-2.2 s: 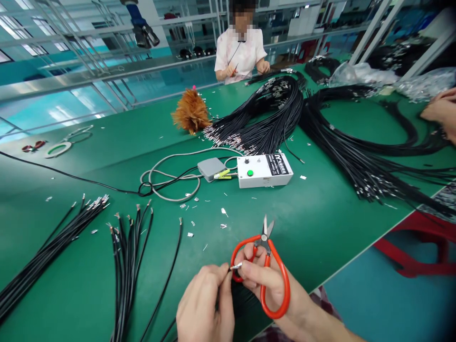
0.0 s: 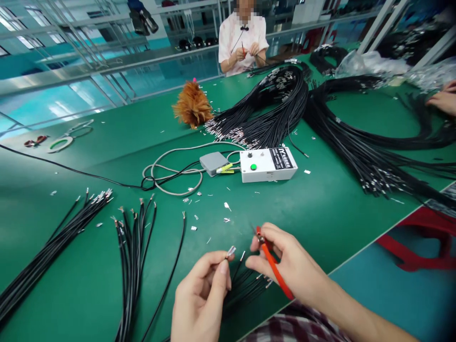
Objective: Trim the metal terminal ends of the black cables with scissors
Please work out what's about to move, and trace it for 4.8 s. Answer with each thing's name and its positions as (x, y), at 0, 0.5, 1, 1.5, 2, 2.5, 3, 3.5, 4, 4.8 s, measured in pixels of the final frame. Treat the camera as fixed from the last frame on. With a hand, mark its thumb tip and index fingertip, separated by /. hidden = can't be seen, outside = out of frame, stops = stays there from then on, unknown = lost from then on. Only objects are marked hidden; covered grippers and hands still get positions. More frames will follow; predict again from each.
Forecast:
red-handled scissors: (268, 255) (261, 273) (267, 274) (267, 260) (268, 246) (260, 238) (266, 246) (258, 250) (252, 253) (247, 258)
black cable with metal end: (227, 258) (231, 260) (234, 261) (227, 257) (234, 259) (233, 282) (232, 261) (228, 257) (215, 256) (219, 258)
left hand: (230, 262)/(232, 259) (238, 262)/(239, 272) (240, 263)/(240, 273) (233, 259)/(234, 266) (240, 260)/(240, 266) (240, 267)/(244, 288) (237, 255)/(236, 271) (232, 257)/(228, 239) (218, 251)/(221, 239) (225, 255)/(225, 241)
right hand: (244, 262)/(255, 258) (239, 291)/(268, 281) (245, 294)/(276, 286) unknown

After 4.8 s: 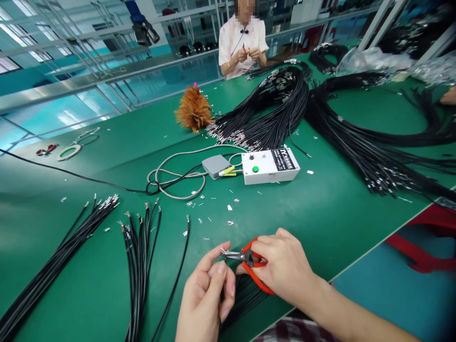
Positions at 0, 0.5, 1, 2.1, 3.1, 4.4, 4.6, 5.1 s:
red-handled scissors: (252, 261) (251, 264) (290, 231) (271, 254) (274, 270) (276, 262) stops
black cable with metal end: (224, 261) (226, 263) hidden (200, 260) stops
left hand: (230, 258)/(229, 244) (234, 261)/(231, 245) (169, 238)/(133, 217) (233, 275)/(237, 276) (231, 276)/(235, 275) (240, 273)/(243, 281) (240, 272)/(243, 281) (235, 281)/(240, 280)
right hand: (236, 262)/(255, 263) (235, 269)/(258, 271) (292, 205)/(277, 232) (246, 273)/(249, 260) (241, 280)/(248, 266) (246, 271)/(253, 263) (247, 272)/(254, 262) (251, 269)/(254, 258)

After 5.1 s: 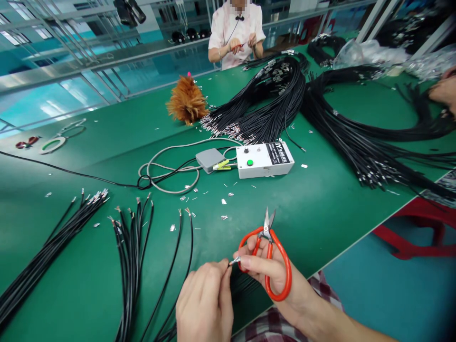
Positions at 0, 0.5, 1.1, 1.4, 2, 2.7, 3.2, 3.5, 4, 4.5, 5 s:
red-handled scissors: (267, 251) (268, 253) (259, 268) (256, 277) (263, 277) (265, 254) (262, 246) (257, 247) (260, 274) stops
black cable with metal end: (230, 265) (229, 265) (219, 259) (226, 261) (226, 264) (226, 260) (230, 263) (224, 263) (212, 258) (223, 264) (223, 264)
left hand: (227, 272)/(232, 272) (228, 272)/(233, 271) (225, 261)/(223, 268) (231, 265)/(229, 273) (232, 268)/(231, 277) (231, 264)/(227, 271) (235, 263)/(237, 269) (227, 267)/(230, 269) (219, 260)/(217, 263) (229, 269)/(231, 276) (227, 271)/(228, 276)
right hand: (243, 261)/(246, 251) (238, 263)/(246, 253) (244, 277)/(266, 270) (237, 297)/(266, 282) (241, 299)/(270, 296) (233, 271)/(251, 264) (233, 262)/(247, 251) (230, 262)/(242, 253) (242, 289)/(267, 276) (237, 303)/(266, 288) (239, 292)/(259, 296)

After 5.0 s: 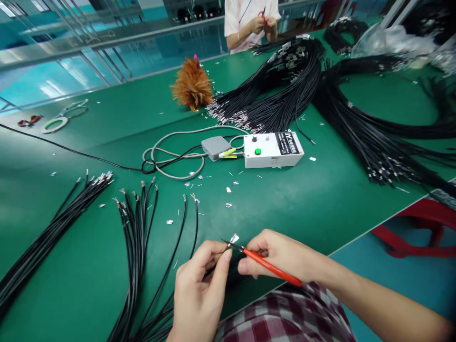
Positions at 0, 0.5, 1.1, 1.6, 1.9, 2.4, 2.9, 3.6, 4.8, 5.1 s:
red-handled scissors: (262, 261) (266, 235) (265, 234) (258, 209) (268, 227) (265, 229) (260, 235) (255, 246) (253, 247) (251, 247)
black cable with metal end: (227, 248) (230, 249) (232, 249) (240, 257) (232, 248) (233, 248) (231, 248) (220, 243) (226, 247) (226, 247)
left hand: (231, 254)/(232, 259) (232, 255)/(237, 254) (232, 254)/(237, 255) (244, 257)/(244, 271) (238, 247)/(232, 260) (238, 247)/(233, 261) (233, 249)/(233, 230) (225, 242)/(227, 230) (231, 245)/(230, 232) (231, 246)/(230, 233)
right hand: (242, 274)/(261, 280) (233, 247)/(248, 240) (237, 245)/(250, 239) (239, 213)/(245, 210) (243, 237)/(251, 232) (235, 245)/(248, 236) (235, 242)/(245, 237) (239, 248)/(256, 244) (241, 247)/(258, 249) (238, 251)/(256, 247)

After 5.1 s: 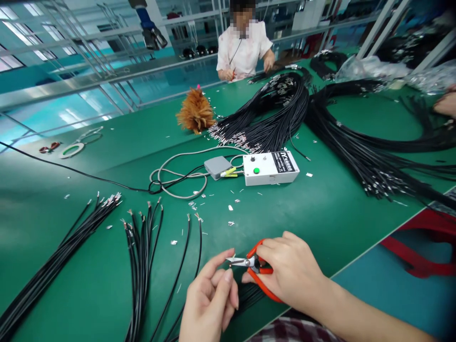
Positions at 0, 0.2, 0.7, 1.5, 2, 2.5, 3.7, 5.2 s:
red-handled scissors: (255, 267) (255, 267) (274, 241) (284, 242) (273, 269) (279, 269) (270, 276) (274, 274)
black cable with metal end: (230, 267) (231, 268) (205, 254) (211, 245) stops
black cable with metal end: hidden hidden hidden (243, 275) (238, 263) (241, 264) (231, 261) (239, 265)
left hand: (235, 265)/(234, 252) (235, 265)/(234, 252) (202, 247)/(196, 230) (251, 269)/(251, 278) (241, 266)/(243, 267) (236, 271)/(243, 272) (237, 263)/(237, 265) (245, 265)/(242, 278)
right hand: (242, 271)/(261, 267) (246, 273)/(262, 268) (253, 233)/(264, 258) (262, 243)/(264, 246) (249, 283)/(255, 271) (249, 275)/(257, 265) (251, 289)/(272, 282) (250, 291)/(271, 307)

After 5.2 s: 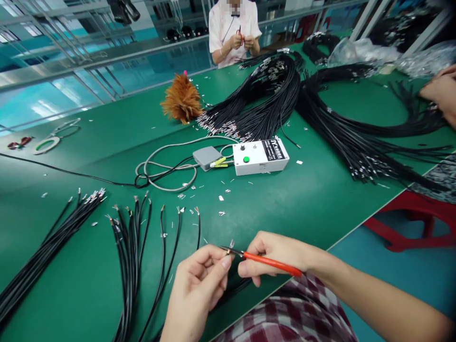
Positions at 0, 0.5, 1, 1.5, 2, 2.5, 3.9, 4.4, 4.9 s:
red-handled scissors: (262, 259) (255, 263) (264, 242) (260, 238) (263, 227) (259, 236) (244, 251) (245, 251) (276, 219)
black cable with metal end: (227, 254) (226, 253) (222, 252) (231, 251) (230, 249) (224, 247) (218, 251) (219, 251) (194, 240)
left hand: (233, 254)/(231, 266) (235, 258)/(232, 265) (228, 254)/(224, 262) (234, 253)/(234, 260) (233, 248)/(237, 258) (227, 247)/(225, 236) (220, 249)/(224, 233) (223, 249)/(227, 235) (233, 260)/(238, 251)
right hand: (238, 277)/(259, 291) (231, 278)/(269, 270) (237, 251)/(251, 251) (234, 247)/(245, 243) (241, 231)/(244, 226) (229, 242)/(242, 237) (228, 257)/(248, 252) (227, 259)/(250, 260) (273, 196)/(261, 219)

